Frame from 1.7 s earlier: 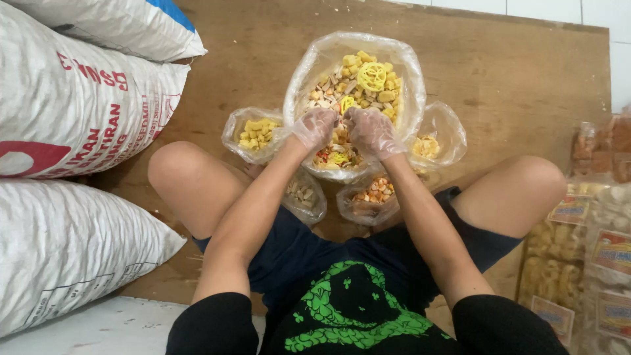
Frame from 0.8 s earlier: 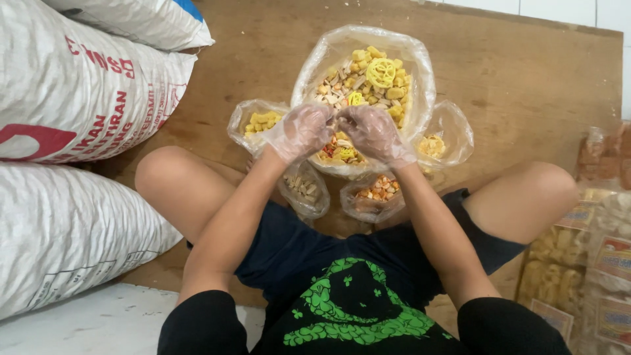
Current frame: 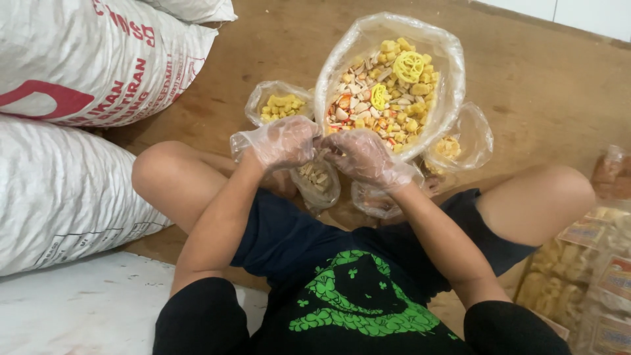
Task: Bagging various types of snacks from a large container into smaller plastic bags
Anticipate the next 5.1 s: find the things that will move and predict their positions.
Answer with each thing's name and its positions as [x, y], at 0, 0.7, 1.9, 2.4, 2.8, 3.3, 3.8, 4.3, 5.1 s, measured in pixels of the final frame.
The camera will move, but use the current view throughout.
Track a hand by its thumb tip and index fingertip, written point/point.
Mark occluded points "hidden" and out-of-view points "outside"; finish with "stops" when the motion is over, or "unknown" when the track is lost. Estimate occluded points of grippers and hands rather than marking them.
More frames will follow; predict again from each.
left hand: [311, 151]/[307, 146] [310, 139]/[305, 149] [346, 123]/[344, 127] [346, 122]/[345, 127] [346, 126]/[343, 130] [353, 129]/[349, 133] [348, 128]/[345, 131] [342, 119]/[338, 117] [367, 112]/[362, 118]
right hand: [326, 157]/[325, 146] [321, 163]/[324, 151] [405, 111]/[404, 105] [401, 114]/[399, 109] [396, 115]/[395, 110] [393, 116]/[392, 109] [391, 117]/[391, 110] [391, 119]/[392, 112] [382, 127]/[386, 115]

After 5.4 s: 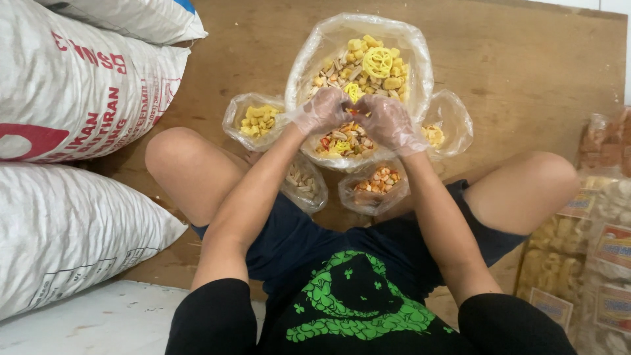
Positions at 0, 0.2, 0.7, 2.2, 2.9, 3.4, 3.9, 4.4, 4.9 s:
red-orange cracker pieces: [353, 111] [355, 110] [378, 115] [401, 169] hidden hidden hidden hidden hidden
left hand: [354, 126]/[353, 116] [354, 122]/[360, 114] [387, 121]/[385, 114] [397, 176]/[397, 166] [367, 120]/[362, 114] [336, 119]/[333, 123] [320, 124]/[321, 130] [319, 117]/[319, 120] [321, 115]/[320, 119]
right hand: [349, 121]/[352, 113] [355, 121]/[356, 111] [379, 123]/[380, 113] [406, 179]/[410, 168] [383, 145]/[386, 137] [362, 130]/[358, 126] [336, 135]/[336, 129] [326, 143]/[325, 137] [330, 142]/[334, 136]

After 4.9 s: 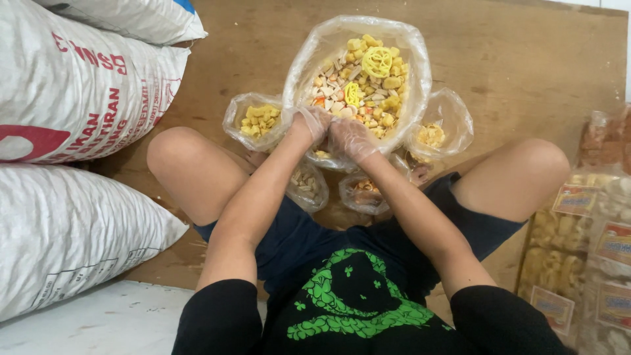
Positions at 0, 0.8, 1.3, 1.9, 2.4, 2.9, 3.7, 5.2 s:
red-orange cracker pieces: hidden hidden hidden [357, 91] [355, 89] [359, 90] [370, 94] [407, 153]
left hand: [320, 114]/[320, 119] [321, 116]/[319, 122] [324, 119]/[322, 127] [344, 101]/[340, 105] [346, 96]/[349, 95] [353, 91]/[357, 93] [356, 95]/[364, 94] [399, 161]/[397, 162]
right hand: [329, 141]/[333, 136] [334, 136]/[336, 139] [335, 138]/[339, 140] [357, 97]/[352, 94] [359, 92]/[354, 85] [362, 94]/[356, 87] [370, 99]/[366, 92] [406, 154]/[416, 162]

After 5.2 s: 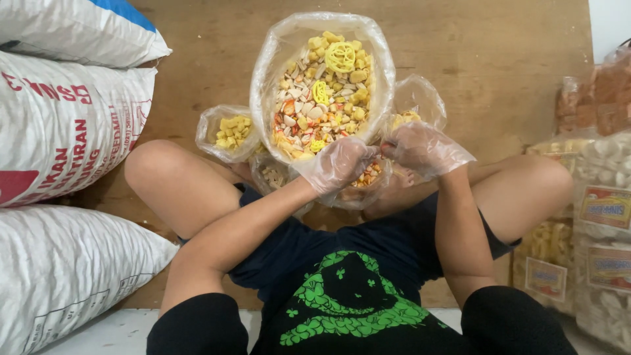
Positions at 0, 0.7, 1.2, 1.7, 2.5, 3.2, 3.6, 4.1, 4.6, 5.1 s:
orange and white cracker pieces: hidden hidden hidden hidden hidden hidden hidden [309, 93] [329, 94] [349, 107]
left hand: [374, 158]/[372, 159] [372, 163]/[372, 158] [352, 133]/[352, 131] [285, 99]/[290, 104] [291, 110]/[292, 115] [292, 115]/[293, 120] [291, 116]/[292, 121] [304, 102]/[305, 104] [319, 96]/[324, 92] [337, 106]/[340, 99]
right hand: [380, 150]/[392, 156] [380, 154]/[388, 155] [357, 132]/[357, 129] [310, 119]/[308, 112] [289, 119]/[279, 104] [293, 122]/[288, 116] [294, 123]/[292, 121] [307, 100]/[304, 98] [335, 98]/[332, 95] [357, 106]/[353, 107]

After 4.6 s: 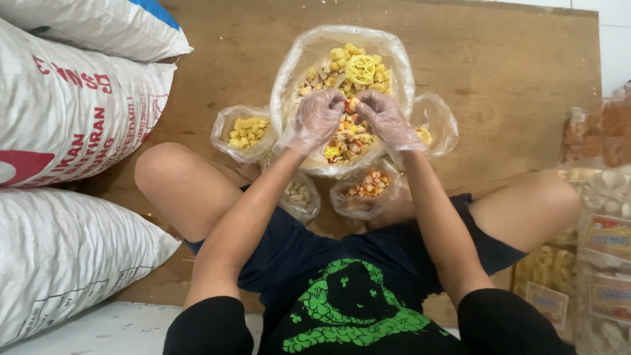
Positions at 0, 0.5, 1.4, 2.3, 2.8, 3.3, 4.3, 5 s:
orange and white cracker pieces: [352, 105] [371, 118] [395, 162] hidden hidden hidden hidden hidden
left hand: [341, 105]/[347, 102] [360, 116]/[364, 110] [388, 165]/[388, 162] [393, 170]/[393, 165] [377, 130]/[373, 125] [356, 113]/[353, 110] [327, 134]/[326, 136] [324, 134]/[322, 138]
right hand: [358, 108]/[355, 105] [380, 118]/[376, 118] [398, 161]/[399, 159] [399, 167]/[402, 164] [389, 159]/[392, 155] [357, 146]/[363, 141] [356, 144]/[361, 145] [352, 149]/[351, 143]

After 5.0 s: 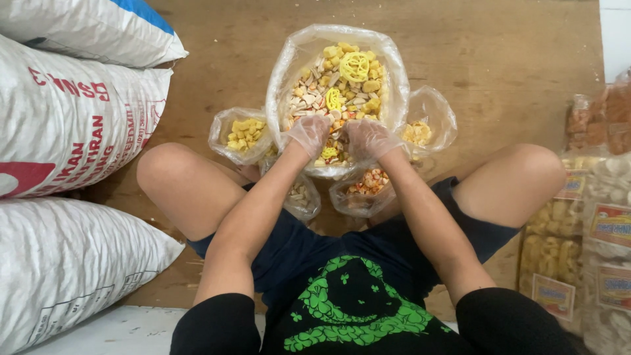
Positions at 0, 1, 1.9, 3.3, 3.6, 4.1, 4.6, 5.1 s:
left hand: [320, 132]/[319, 136] [327, 141]/[325, 142] [327, 136]/[324, 141] [333, 110]/[327, 118] [338, 112]/[330, 121] [346, 114]/[344, 114] [344, 106]/[336, 109] [349, 114]/[346, 112]
right hand: [348, 147]/[347, 141] [349, 148]/[345, 147] [345, 165]/[337, 161] [345, 114]/[338, 98] [343, 112]/[339, 99] [343, 109]/[333, 101] [348, 104]/[343, 94] [359, 106]/[353, 95]

